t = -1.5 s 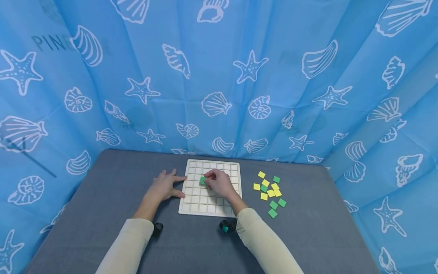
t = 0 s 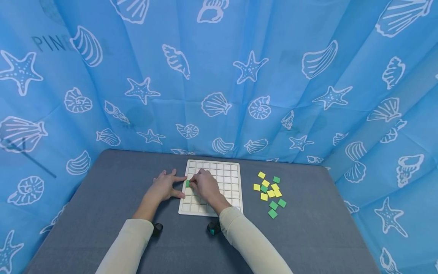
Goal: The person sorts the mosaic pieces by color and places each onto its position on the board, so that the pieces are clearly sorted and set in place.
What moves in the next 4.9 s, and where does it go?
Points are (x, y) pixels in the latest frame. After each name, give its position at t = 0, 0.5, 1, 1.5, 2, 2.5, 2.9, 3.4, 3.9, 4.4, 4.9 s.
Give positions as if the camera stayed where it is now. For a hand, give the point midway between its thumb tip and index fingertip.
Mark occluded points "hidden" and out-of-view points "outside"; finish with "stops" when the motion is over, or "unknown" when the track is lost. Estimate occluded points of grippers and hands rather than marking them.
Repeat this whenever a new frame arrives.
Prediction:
right hand: (194, 184) (195, 177) (201, 176) (207, 177) (221, 178) (235, 179) (246, 179) (257, 179) (267, 184) (269, 189) (269, 189)

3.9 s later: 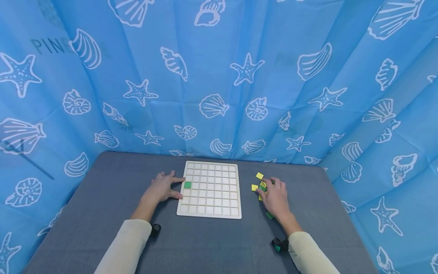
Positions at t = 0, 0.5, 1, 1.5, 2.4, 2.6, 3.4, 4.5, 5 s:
green square mosaic tile: (261, 188) (261, 188) (262, 189) (258, 184) (234, 181) (230, 181) (209, 182) (194, 184) (193, 185)
right hand: (265, 185) (267, 189) (267, 190) (263, 183) (239, 178) (235, 179) (215, 180) (200, 183) (199, 187)

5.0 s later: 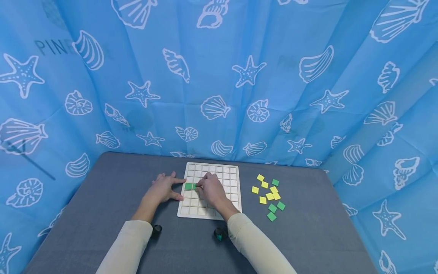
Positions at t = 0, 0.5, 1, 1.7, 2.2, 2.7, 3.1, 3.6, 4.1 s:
right hand: (200, 188) (201, 184) (209, 180) (230, 175) (246, 176) (260, 177) (269, 175) (278, 177) (280, 181)

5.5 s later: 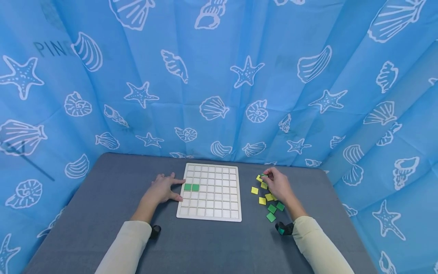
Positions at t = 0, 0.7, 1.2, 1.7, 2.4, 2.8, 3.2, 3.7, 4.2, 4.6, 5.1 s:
green square mosaic tile: (262, 176) (242, 177) (228, 179) (216, 185) (205, 188) stops
right hand: (267, 176) (247, 175) (232, 178) (222, 183) (210, 186) (208, 186) unknown

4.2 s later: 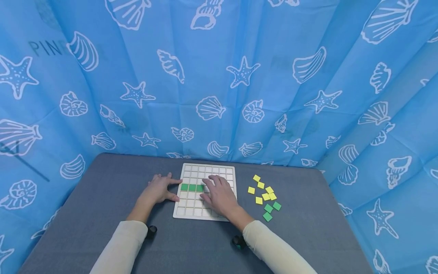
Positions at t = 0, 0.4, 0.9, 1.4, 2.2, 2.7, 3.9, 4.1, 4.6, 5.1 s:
green square mosaic tile: (277, 205) (277, 205) (277, 205) (277, 205) (277, 205) (277, 205) (278, 206) (279, 204) (270, 195) (252, 189)
right hand: (206, 187) (211, 185) (221, 185) (233, 188) (260, 191) (278, 195) (282, 207) (282, 205) (273, 195) (256, 188)

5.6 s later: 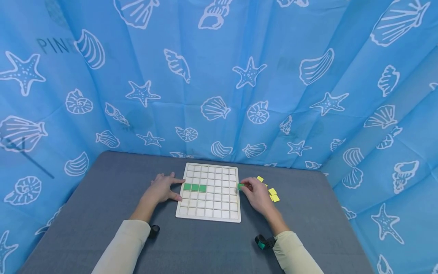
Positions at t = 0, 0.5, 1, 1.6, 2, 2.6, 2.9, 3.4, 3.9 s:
green square mosaic tile: (240, 186) (230, 186) (220, 189) (210, 188) stops
right hand: (244, 186) (235, 184) (225, 187) (216, 188) (215, 188) (214, 189) (216, 187) (219, 187) (229, 189)

